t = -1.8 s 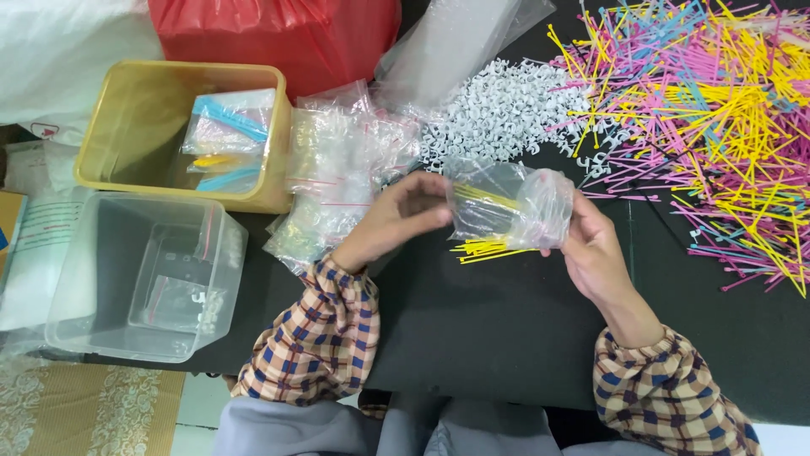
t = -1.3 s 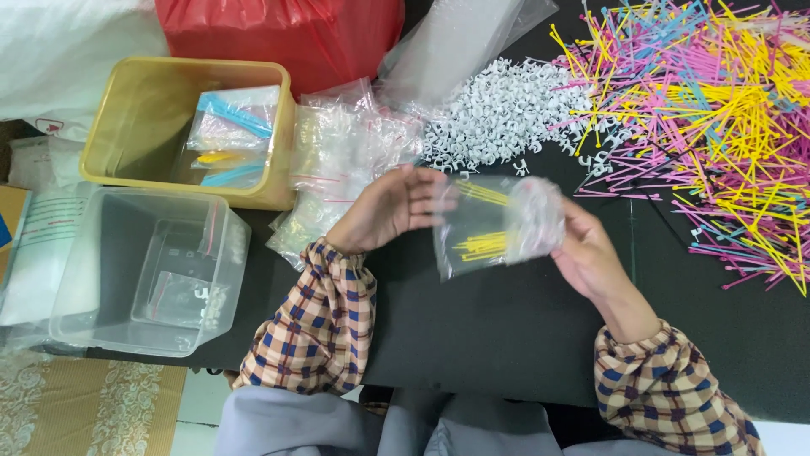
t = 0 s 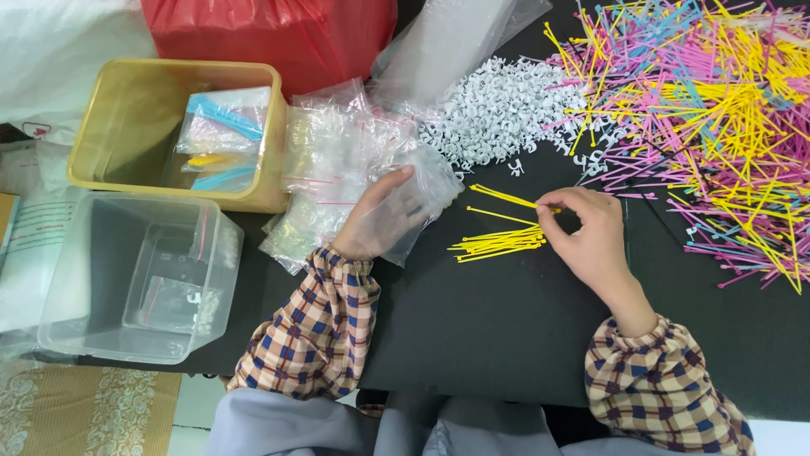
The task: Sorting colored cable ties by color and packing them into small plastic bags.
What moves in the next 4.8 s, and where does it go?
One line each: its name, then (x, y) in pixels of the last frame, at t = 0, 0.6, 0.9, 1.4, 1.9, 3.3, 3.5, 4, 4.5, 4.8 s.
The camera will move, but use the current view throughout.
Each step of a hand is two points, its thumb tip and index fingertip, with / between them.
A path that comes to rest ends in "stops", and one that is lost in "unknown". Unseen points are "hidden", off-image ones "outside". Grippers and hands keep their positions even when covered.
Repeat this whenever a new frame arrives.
clear plastic bag: (413, 203) (414, 205) (415, 205) (416, 207) (418, 208) (444, 240) (430, 223) (428, 226) (456, 260) (466, 249)
bunch of yellow cable ties: (500, 239) (501, 237) (502, 237) (504, 237) (503, 237) (502, 240) (502, 240) (513, 255) stops
left hand: (411, 160)/(433, 171) (415, 160)/(435, 171) (417, 160)/(434, 171) (417, 158)/(434, 170) (423, 162)/(434, 172) (464, 236)/(461, 201) (441, 191)/(457, 184) (432, 179)/(446, 193) (469, 235)/(481, 230) (465, 223)/(485, 212)
right hand: (539, 207)/(537, 207) (539, 213)/(536, 210) (541, 217)/(537, 216) (546, 215)/(541, 214) (537, 219)/(534, 213) (529, 237)/(531, 234) (527, 234)/(530, 229) (534, 216)/(536, 212) (506, 253)/(499, 240) (550, 232)/(519, 187)

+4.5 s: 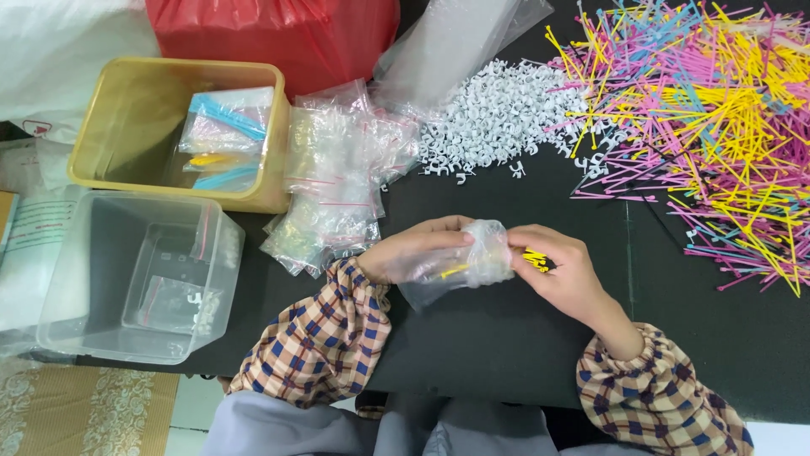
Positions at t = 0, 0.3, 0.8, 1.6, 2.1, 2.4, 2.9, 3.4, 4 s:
clear plastic bag: (458, 262) (468, 251) (411, 205) (454, 238) (458, 244) (462, 249) (470, 257) (415, 211) (458, 247)
bunch of yellow cable ties: (532, 260) (532, 260) (494, 252) (515, 262) (515, 262) (515, 262) (515, 262) (428, 222) (461, 258)
left hand: (471, 237)/(482, 232) (467, 226)/(487, 215) (391, 170)/(432, 171) (456, 208)/(475, 208) (463, 222)/(475, 218) (470, 229)/(479, 222) (476, 229)/(495, 230) (394, 177)/(433, 175) (450, 213)/(472, 228)
right hand: (508, 256)/(501, 242) (552, 235)/(521, 190) (514, 256)/(513, 246) (537, 230)/(533, 227) (527, 259)/(519, 254) (527, 255)/(517, 244) (548, 259)/(529, 198) (500, 255)/(499, 251) (567, 217)/(557, 203)

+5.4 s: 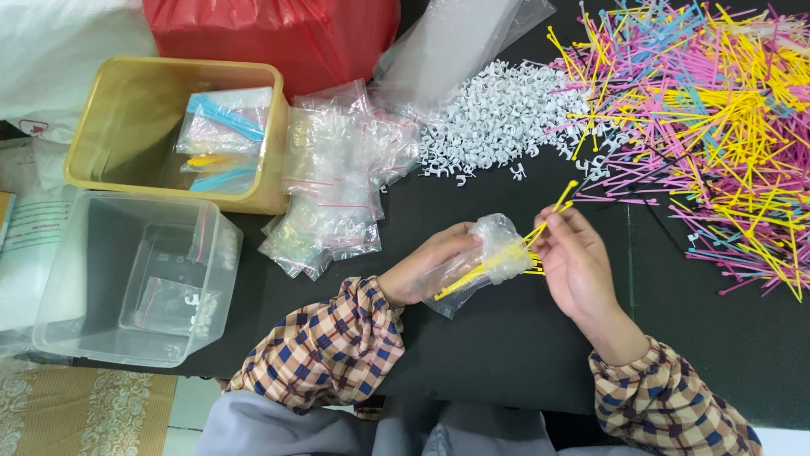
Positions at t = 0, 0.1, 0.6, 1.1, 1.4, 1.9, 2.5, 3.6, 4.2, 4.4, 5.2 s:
clear plastic bag: (478, 262) (481, 265) (470, 258) (468, 259) (414, 210) (417, 209) (456, 241) (408, 202) (416, 208) (422, 211) (457, 245)
bunch of yellow cable ties: (475, 272) (479, 273) (470, 271) (478, 267) (429, 214) (432, 213) (458, 253) (422, 206) (427, 214) (434, 218) (454, 255)
left hand: (481, 241)/(489, 234) (485, 243)/(492, 238) (480, 233)/(490, 226) (478, 223)/(492, 231) (391, 173)/(429, 177) (392, 184)/(428, 182) (460, 214)/(479, 210) (394, 166)/(430, 178) (405, 168)/(433, 182) (411, 180)/(437, 187) (461, 219)/(473, 218)
right hand: (555, 218)/(548, 211) (568, 212)/(562, 204) (518, 248)/(510, 227) (575, 259)/(550, 192) (518, 257)/(517, 227) (520, 236)/(521, 233) (524, 247)/(516, 243) (501, 256)/(499, 252) (523, 238)/(517, 234) (529, 231)/(521, 226) (522, 239)/(515, 235)

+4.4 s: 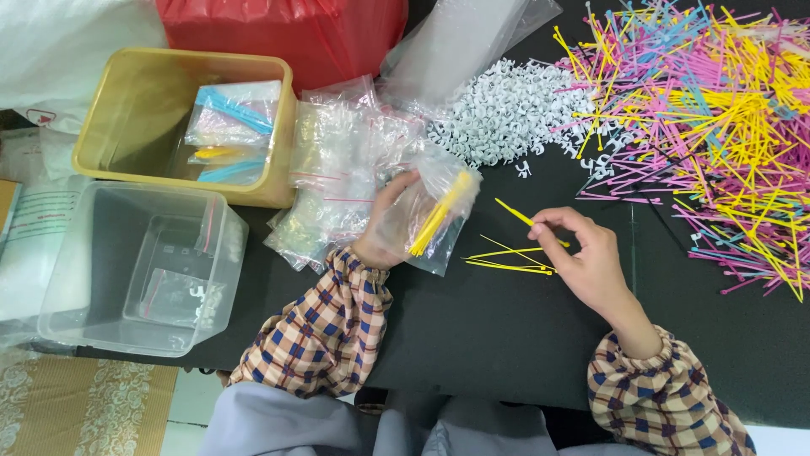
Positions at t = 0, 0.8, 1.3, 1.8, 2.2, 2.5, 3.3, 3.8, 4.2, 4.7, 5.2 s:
clear plastic bag: (428, 209) (463, 242) (484, 272) (439, 225) (420, 205) (421, 207) (458, 233) (453, 227) (465, 244) (471, 256) (472, 253)
bunch of yellow cable ties: (440, 215) (460, 252) (479, 282) (451, 228) (432, 206) (435, 209) (457, 242) (453, 236) (465, 253) (466, 266) (467, 263)
left hand: (417, 177)/(443, 185) (469, 217)/(480, 216) (499, 257)/(506, 245) (417, 262)/(415, 215) (405, 260)/(414, 191) (402, 266)/(416, 187) (459, 208)/(473, 199) (451, 197)/(469, 192) (469, 224)/(484, 210) (482, 241)/(492, 228) (478, 229)/(489, 225)
right hand: (535, 230)/(527, 225) (528, 238)/(521, 234) (547, 260)/(538, 205) (524, 251)/(524, 214) (510, 260)/(514, 256) (523, 242)/(525, 237) (520, 269)/(521, 262) (570, 222)/(563, 216) (528, 247)/(518, 244) (523, 257)/(512, 226) (528, 266)/(518, 224)

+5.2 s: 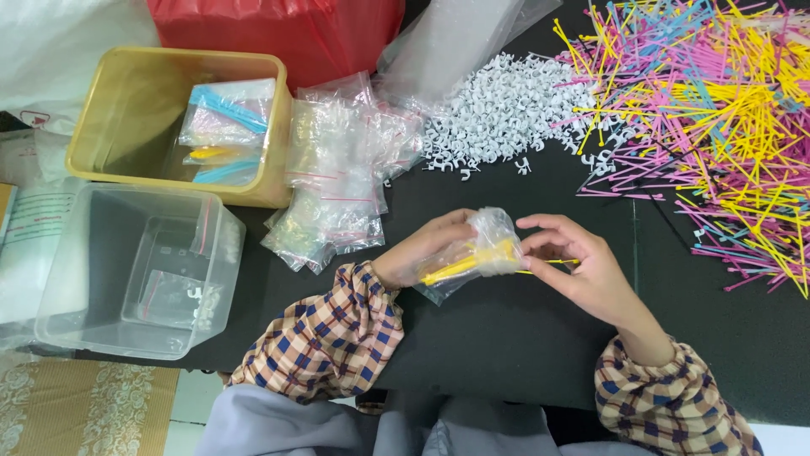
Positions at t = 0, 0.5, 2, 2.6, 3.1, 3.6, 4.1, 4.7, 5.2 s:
clear plastic bag: (471, 252) (484, 264) (463, 247) (470, 255) (475, 265) (515, 246) (496, 216) (504, 246) (502, 236)
bunch of yellow cable ties: (466, 262) (487, 273) (465, 253) (467, 265) (475, 273) (511, 254) (499, 226) (497, 247) (490, 229)
left hand: (476, 228)/(488, 224) (488, 243)/(500, 236) (461, 210)/(469, 225) (476, 219)/(492, 226) (483, 236)/(500, 233) (459, 209)/(500, 227) (476, 226)/(483, 211) (488, 247)/(488, 240) (495, 241)/(489, 210)
right hand: (527, 265)/(517, 222) (580, 236)/(526, 202) (564, 235)/(559, 233) (550, 241)/(545, 236) (523, 256)/(507, 222) (532, 244)/(557, 188) (586, 215)/(580, 197) (536, 258)/(521, 258) (535, 254)/(527, 271)

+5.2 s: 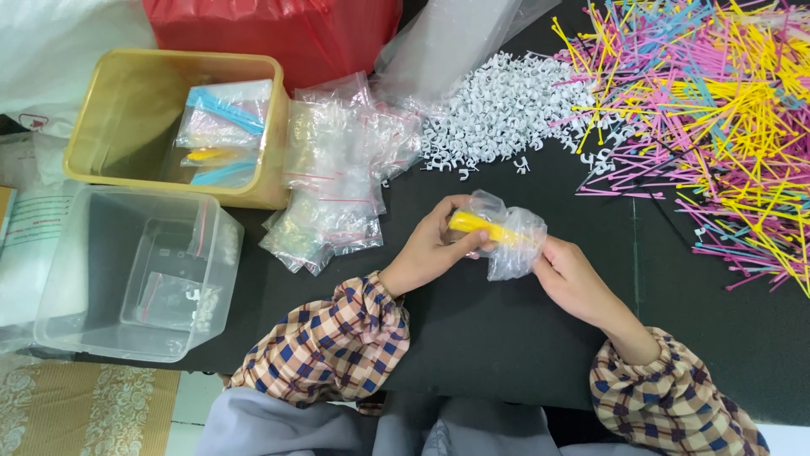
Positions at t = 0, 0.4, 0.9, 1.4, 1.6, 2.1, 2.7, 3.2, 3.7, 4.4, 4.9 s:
clear plastic bag: (500, 236) (507, 230) (494, 243) (487, 237) (483, 235) (501, 229) (492, 251) (498, 226) (504, 217) stops
bunch of yellow cable ties: (489, 229) (507, 211) (487, 225) (480, 228) (479, 229) (472, 215) (464, 233) (446, 217) (453, 232) (456, 236) (456, 242)
left hand: (493, 241)/(487, 210) (491, 250)/(495, 228) (491, 227)/(494, 217) (471, 216)/(475, 228) (470, 206)/(480, 216) (463, 194)/(461, 213) (466, 213)/(464, 220) (443, 199)/(423, 162) (470, 231)/(463, 227) (468, 234)/(466, 220) (465, 231)/(463, 204)
right hand: (534, 254)/(526, 271) (544, 241)/(537, 258) (526, 259)/(516, 257) (513, 261)/(509, 252) (540, 245)/(523, 200) (580, 214)/(566, 220) (525, 259)/(508, 247) (585, 219)/(585, 222) (584, 194)/(574, 222) (594, 200)/(581, 201) (582, 206)/(562, 178)

